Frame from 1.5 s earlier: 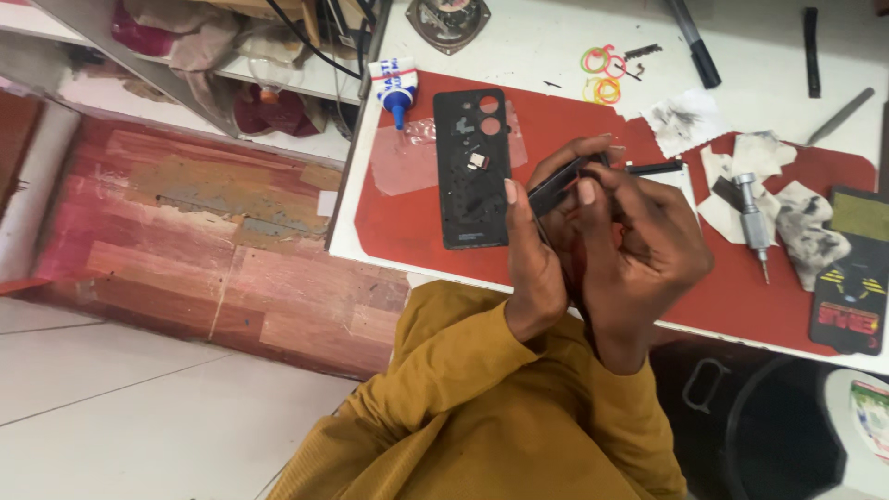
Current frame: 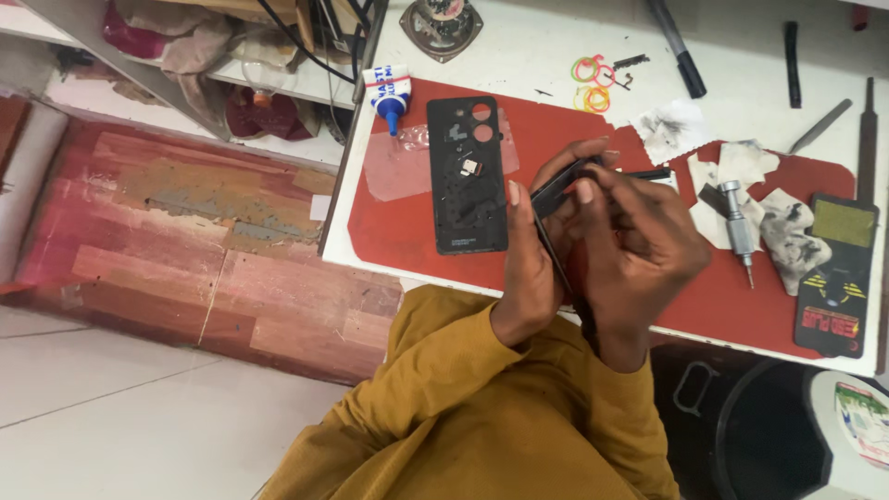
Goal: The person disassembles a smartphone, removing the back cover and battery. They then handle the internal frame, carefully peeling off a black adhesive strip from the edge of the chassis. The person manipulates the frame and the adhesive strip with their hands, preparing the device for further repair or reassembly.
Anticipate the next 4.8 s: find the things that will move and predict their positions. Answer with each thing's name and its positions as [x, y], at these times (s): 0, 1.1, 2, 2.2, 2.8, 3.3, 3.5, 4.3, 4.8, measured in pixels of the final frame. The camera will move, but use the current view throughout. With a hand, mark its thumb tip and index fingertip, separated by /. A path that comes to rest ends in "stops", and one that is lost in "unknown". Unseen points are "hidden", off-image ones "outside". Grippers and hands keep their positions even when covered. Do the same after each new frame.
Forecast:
black smartphone mid-frame: [594, 247] [577, 245] [580, 251] stops
left hand: [503, 185]/[591, 153] [484, 185]/[584, 168] [492, 189]/[590, 172] [494, 186]/[587, 174] [496, 189]/[583, 165] [495, 187]/[583, 170] [488, 190]/[578, 165] [505, 191]/[588, 180] [498, 196]/[583, 176]
right hand: [586, 185]/[598, 169] [551, 200]/[558, 191] [580, 186]/[589, 173] [574, 186]/[582, 175] [563, 195]/[570, 185] [562, 195]/[574, 180] [569, 200]/[583, 178] [562, 201]/[573, 185] [551, 212]/[560, 200]

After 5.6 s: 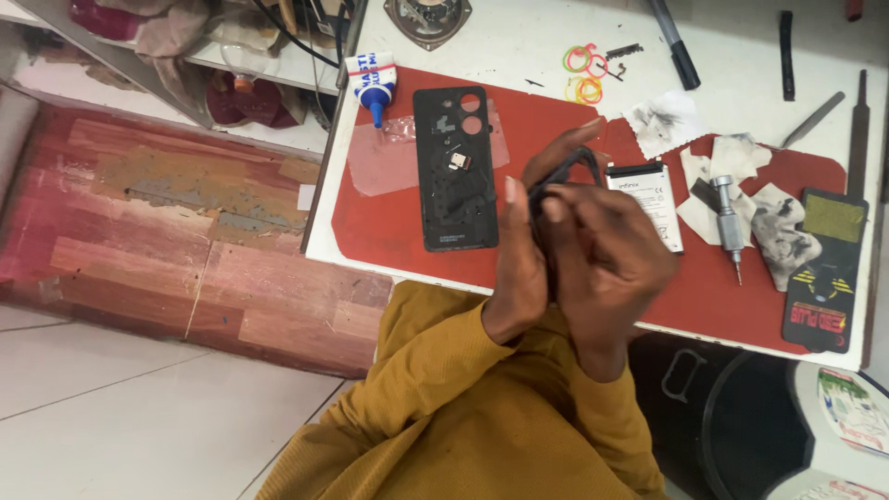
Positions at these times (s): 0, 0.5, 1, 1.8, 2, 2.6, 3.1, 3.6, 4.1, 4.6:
black smartphone mid-frame: [579, 233] [578, 237] [575, 239] [579, 240] [578, 238] [573, 242] [573, 250] [547, 225] [571, 236] [569, 255]
left hand: [502, 180]/[578, 137] [504, 183]/[581, 144] [500, 172]/[588, 147] [506, 174]/[591, 150] [500, 173]/[591, 150] [494, 167]/[585, 140] [499, 167]/[590, 146] [490, 136]/[545, 112] [528, 164]/[536, 137] [521, 187]/[521, 176]
right hand: [555, 201]/[562, 188] [549, 198]/[559, 186] [562, 192]/[571, 180] [565, 193]/[575, 183] [570, 192]/[584, 177] [534, 205]/[543, 187] [625, 202]/[623, 190] [622, 198]/[614, 216] [614, 220]/[663, 249] [609, 238]/[666, 257]

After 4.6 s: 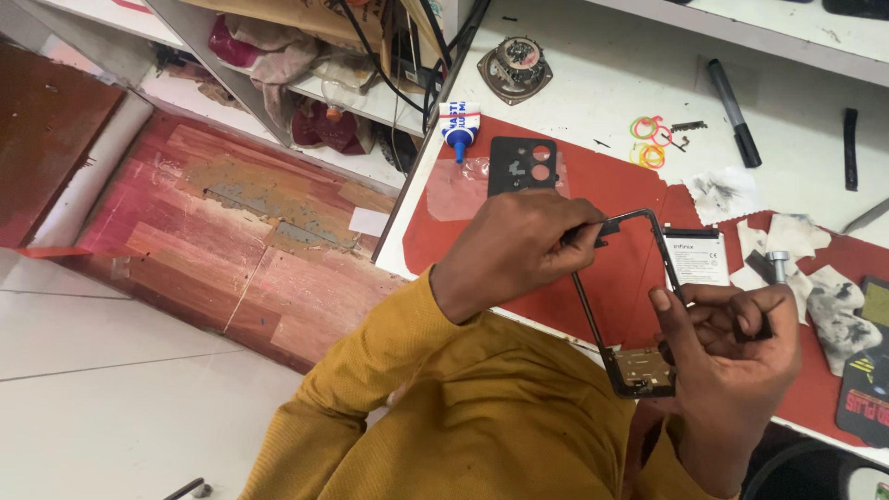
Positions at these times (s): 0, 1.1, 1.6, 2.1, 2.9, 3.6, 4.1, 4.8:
black smartphone mid-frame: [628, 303] [641, 311] [650, 313] [650, 314] [653, 318] [661, 305] [659, 310] [638, 306]
left hand: [593, 234]/[594, 225] [603, 234]/[618, 220] [600, 236]/[631, 211] [609, 238]/[623, 223] [594, 258]/[628, 222] [608, 233]/[637, 211] [611, 237]/[630, 219] [634, 233]/[628, 206]
right hand: [667, 293]/[722, 320] [673, 311]/[741, 346] [684, 310]/[750, 342] [681, 314]/[748, 352] [689, 316]/[760, 348] [690, 307]/[757, 344] [686, 307]/[752, 344] [674, 305]/[725, 348]

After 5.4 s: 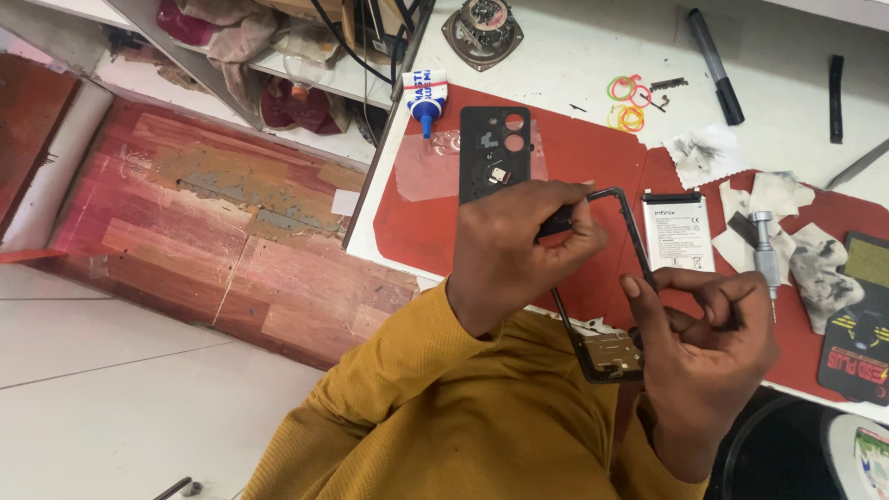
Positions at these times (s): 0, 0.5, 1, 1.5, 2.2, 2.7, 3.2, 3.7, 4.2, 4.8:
black smartphone mid-frame: [597, 286] [638, 283] [626, 295] [641, 282] [638, 286] [635, 285] [634, 287] [619, 276] [624, 261] [637, 262]
left hand: [582, 200]/[580, 184] [355, 223]/[339, 197] [616, 359]/[618, 169] [641, 342]/[625, 182] [636, 334]/[628, 197] [626, 323]/[622, 214] [616, 322]/[609, 227] [607, 304]/[585, 220] [599, 285]/[574, 215] [609, 276]/[577, 217]
right hand: [643, 279]/[705, 308] [672, 271]/[734, 305] [670, 257]/[692, 271] [666, 238]/[655, 197] [613, 243]/[617, 224] [603, 242]/[610, 225] [585, 255]/[589, 234] [566, 256]/[572, 232] [565, 251]/[571, 222] [581, 253]/[581, 226]

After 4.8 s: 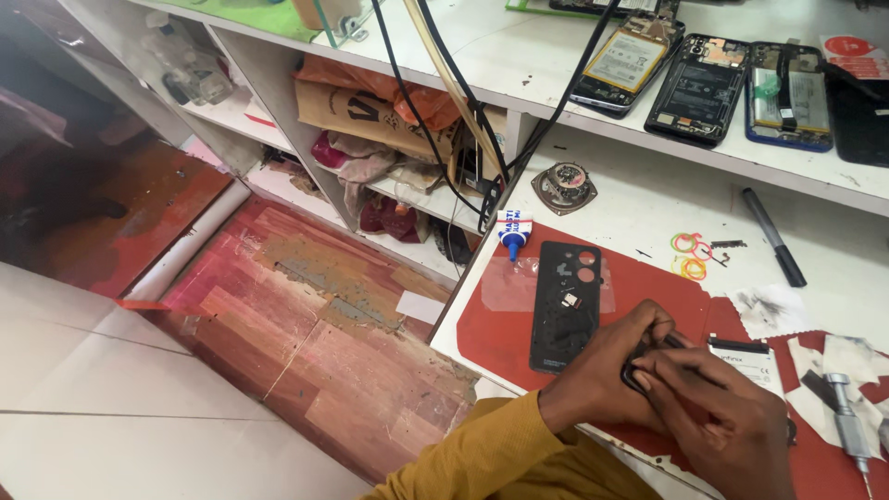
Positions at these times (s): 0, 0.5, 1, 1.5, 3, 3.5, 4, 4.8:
black smartphone mid-frame: [706, 399] [708, 395] [687, 383] [666, 376] [671, 382] [672, 379] [678, 389] [680, 395]
left hand: [678, 409]/[648, 347] [701, 425]/[695, 310] [599, 298]/[688, 315] [604, 293]/[644, 323] [627, 304]/[643, 333] [633, 304]/[650, 335] [637, 308]/[651, 332] [638, 306]/[648, 340]
right hand: [651, 380]/[653, 355] [668, 366]/[674, 341] [663, 337]/[676, 316] [632, 333]/[648, 321] [632, 352]/[639, 340] [632, 351]/[642, 339] [645, 353]/[657, 336] [659, 362]/[654, 350]

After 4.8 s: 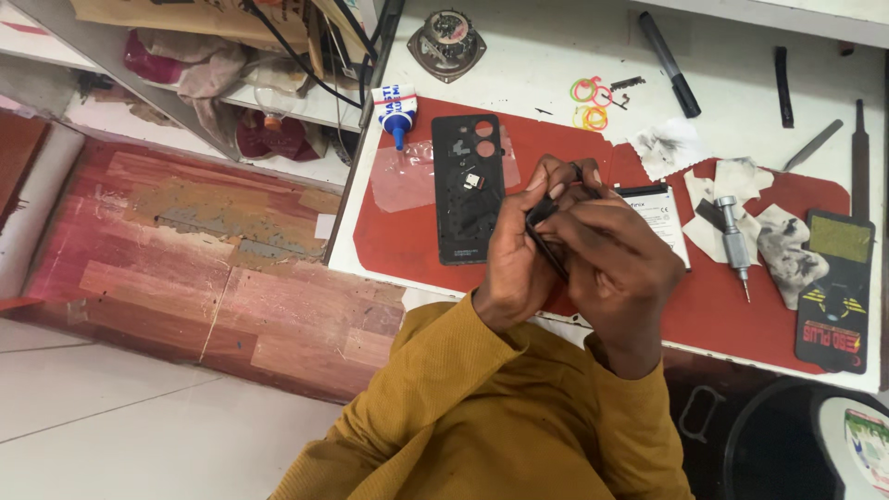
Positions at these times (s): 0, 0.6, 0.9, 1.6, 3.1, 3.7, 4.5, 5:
black smartphone mid-frame: [589, 253] [581, 265] [580, 265] [577, 263] [574, 263] [575, 268] stops
left hand: [534, 169]/[550, 205] [515, 173]/[545, 222] [511, 169]/[563, 204] [510, 173]/[589, 166] [516, 190]/[556, 196] [519, 190]/[550, 196] [523, 190]/[554, 197] [500, 170]/[586, 184]
right hand: [564, 225]/[556, 214] [815, 240]/[799, 232] outside/[886, 297] [549, 216]/[565, 189] [528, 231]/[535, 213] [535, 228]/[544, 211] [530, 232]/[536, 214] [552, 223]/[564, 200]

